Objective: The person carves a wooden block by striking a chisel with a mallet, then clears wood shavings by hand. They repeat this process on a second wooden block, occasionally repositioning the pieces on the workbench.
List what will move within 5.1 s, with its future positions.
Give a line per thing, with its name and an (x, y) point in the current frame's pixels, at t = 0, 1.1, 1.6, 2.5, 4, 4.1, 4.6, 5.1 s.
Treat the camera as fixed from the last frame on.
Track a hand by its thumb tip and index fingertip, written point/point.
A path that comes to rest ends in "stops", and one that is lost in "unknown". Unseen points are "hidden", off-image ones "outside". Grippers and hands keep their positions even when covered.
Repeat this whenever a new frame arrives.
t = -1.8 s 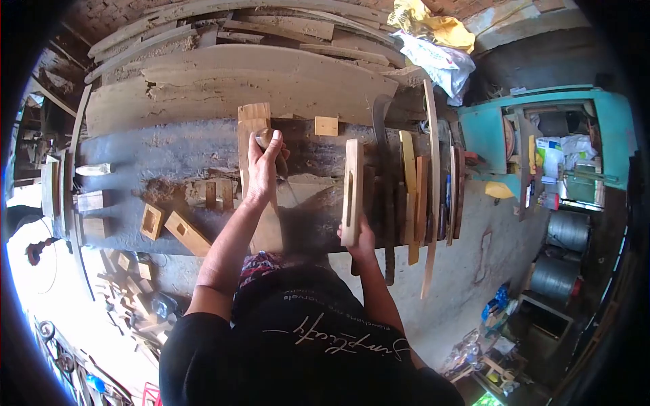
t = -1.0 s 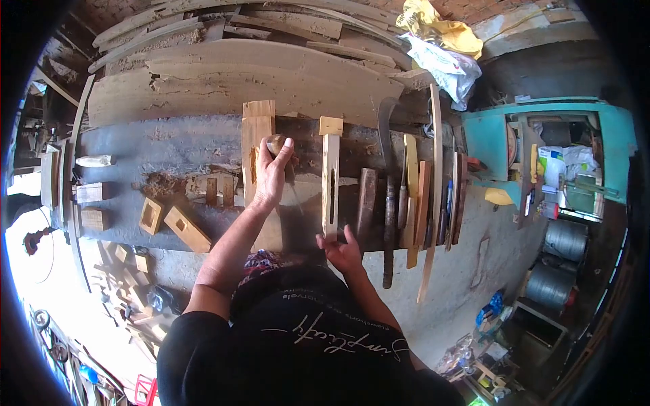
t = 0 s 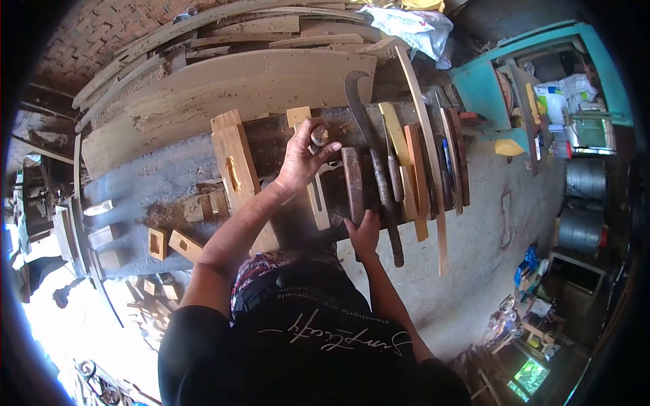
wooden-handled chisel: (319, 139) (336, 191) (329, 184) (323, 168) (330, 164) (331, 165) (328, 161) (313, 145)
dark wooden mallet: (353, 190) (391, 239) (350, 229) (362, 224) (345, 196) (382, 189) (378, 229) (326, 238)
left hand: (334, 145)/(325, 125) (350, 195)/(347, 187) (342, 188)/(338, 179) (334, 171)/(327, 161) (340, 166)/(333, 157) (340, 166)/(332, 157) (340, 163)/(330, 154) (334, 150)/(324, 147)
right hand: (347, 219)/(365, 214) (364, 253)/(395, 242) (352, 258)/(370, 247) (358, 246)/(388, 226) (361, 229)/(390, 200) (373, 229)/(410, 200) (364, 250)/(387, 235) (333, 263)/(347, 252)

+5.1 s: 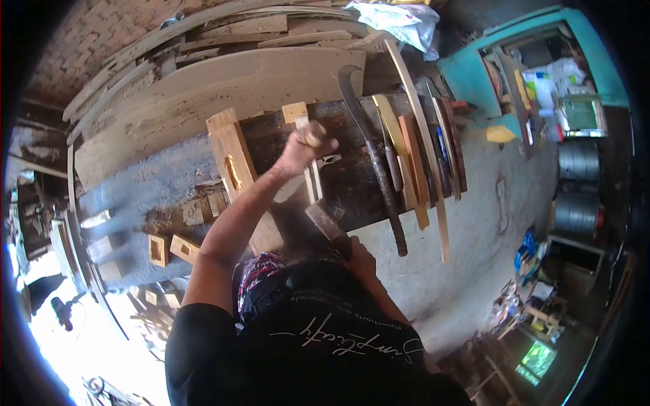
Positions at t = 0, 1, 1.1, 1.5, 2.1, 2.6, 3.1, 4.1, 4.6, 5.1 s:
wooden-handled chisel: (314, 137) (317, 136) (316, 138) (318, 143) (318, 148) (322, 142) (314, 130) (328, 157) (324, 144) hidden
dark wooden mallet: (331, 230) (333, 229) (333, 230) (333, 230) (356, 183) (367, 189) (346, 221) (365, 189) (384, 162) (350, 170)
left hand: (335, 142)/(325, 139) (337, 145)/(326, 142) (336, 147)/(326, 143) (337, 153)/(326, 147) (337, 165)/(345, 145) (338, 152)/(329, 144) (339, 136)/(325, 135) (343, 169)/(349, 153) (340, 159)/(343, 140) (343, 154)/(343, 140)
right hand: (339, 256)/(352, 244) (338, 256)/(351, 243) (338, 255)/(352, 243) (340, 256)/(353, 245) (354, 216)/(375, 197) (356, 220)/(380, 204) (346, 250)/(361, 233) (356, 227)/(380, 205) (369, 208)/(399, 181) (364, 205)/(387, 181)

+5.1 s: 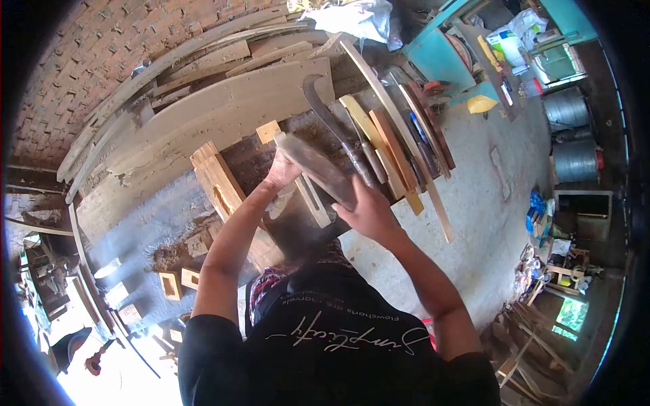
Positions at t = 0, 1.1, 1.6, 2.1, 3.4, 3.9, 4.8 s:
wooden-handled chisel: hidden (296, 155) (289, 136) (298, 149) (291, 144) (288, 145) (286, 148)
dark wooden mallet: (320, 174) (345, 144) (344, 203) (347, 186) (331, 126) (330, 145) (317, 158)
left hand: (315, 160)/(312, 147) (314, 156)/(304, 153) (314, 137)/(300, 139) (319, 150)/(309, 145) (314, 149)/(306, 149) (309, 148)/(309, 139) (304, 159)/(303, 144)
right hand: (340, 203)/(357, 175) (335, 194)/(356, 164) (345, 234)/(361, 216) (347, 223)/(366, 200) (346, 183)/(369, 149) (343, 194)/(366, 163) (344, 195)/(361, 165)

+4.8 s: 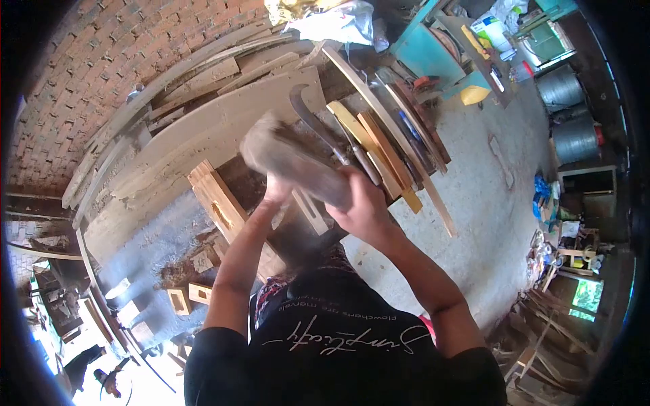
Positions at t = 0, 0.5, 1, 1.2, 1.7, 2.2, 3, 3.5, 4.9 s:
wooden-handled chisel: (274, 159) (273, 161) (281, 162) (285, 163) (292, 176) (293, 169) (278, 166) (265, 145) (273, 164)
dark wooden mallet: (300, 166) (317, 169) (327, 152) (332, 174) (331, 186) (319, 179) (336, 203) (328, 227) (321, 179)
left hand: (294, 169)/(292, 154) (299, 161)/(298, 154) (300, 160)/(294, 156) (304, 166)/(297, 159) (306, 176)/(298, 170) (306, 170)/(300, 160) (293, 163)/(286, 162) (280, 139)/(275, 143) (294, 164)/(284, 162)
right hand: (330, 200)/(343, 168) (334, 202)/(349, 172) (333, 200)/(355, 174) (331, 215)/(350, 190) (336, 220)/(350, 200) (328, 226)/(340, 200) (337, 240)/(352, 219) (335, 255)/(350, 240) (334, 220)/(352, 189)

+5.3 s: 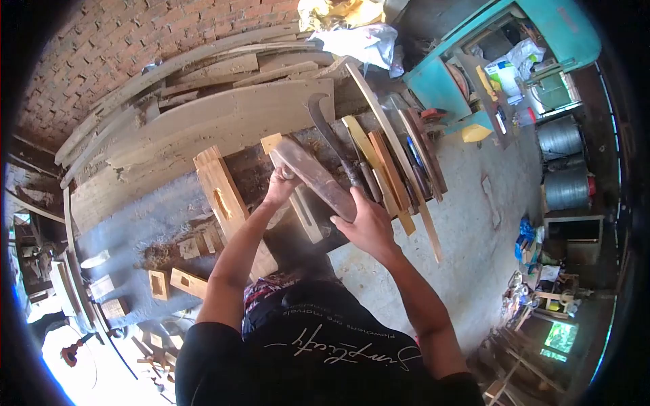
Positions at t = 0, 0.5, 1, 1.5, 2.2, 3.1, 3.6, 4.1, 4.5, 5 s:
wooden-handled chisel: (286, 172) (283, 155) (292, 164) (306, 186) (307, 183) (299, 178) (290, 175) (288, 178) (282, 159) (284, 156)
dark wooden mallet: (318, 182) (354, 188) (346, 200) (336, 224) (355, 218) (388, 201) (327, 194) (325, 195) (349, 193) (344, 213)
left hand: (304, 179)/(303, 167) (308, 156)/(296, 156) (315, 168)/(305, 167) (322, 189)/(318, 184) (318, 187)/(315, 178) (314, 179)/(305, 177) (313, 176)/(304, 174) (305, 179)/(300, 172) (302, 159)/(292, 160) (308, 159)/(295, 159)
right hand: (335, 219)/(352, 194) (350, 224)/(368, 208) (348, 235)/(366, 219) (347, 254)/(361, 232) (346, 249)/(359, 229) (343, 238)/(361, 214) (338, 232)/(355, 210) (334, 229)/(348, 205) (339, 232)/(360, 213) (339, 246)/(358, 228)

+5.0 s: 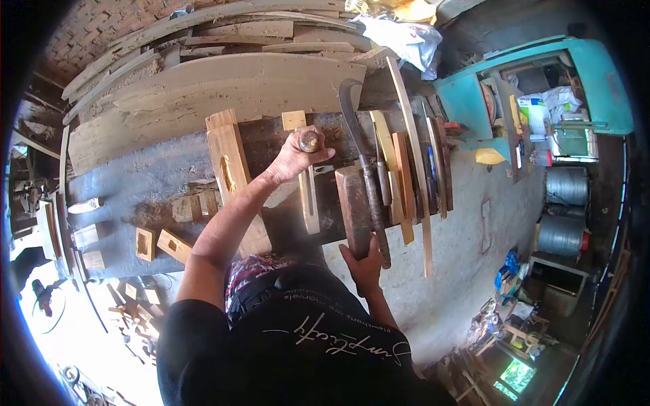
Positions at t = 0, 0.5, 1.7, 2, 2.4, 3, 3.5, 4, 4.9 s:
wooden-handled chisel: (309, 142) (313, 144) (288, 166) (284, 166) (289, 164) (296, 162) (302, 160) (319, 156) (323, 154)
dark wooden mallet: (354, 214) (350, 221) (363, 188) (341, 193) (305, 188) (309, 193) (331, 186) (345, 176) (372, 179)
left hand: (334, 152)/(320, 149) (333, 156)/(321, 144) (303, 176)/(301, 161) (303, 177)/(304, 155) (304, 178)/(305, 163) (310, 176)/(310, 164) (315, 171)/(317, 153) (321, 171)/(324, 151) (326, 170)/(326, 146)
right hand: (342, 246)/(364, 232) (339, 254)/(361, 239) (342, 241)/(374, 212) (332, 243)/(367, 214) (320, 234)/(338, 206) (325, 231)/(341, 208) (332, 228)/(353, 206) (333, 225)/(362, 203) (344, 214)/(377, 196)

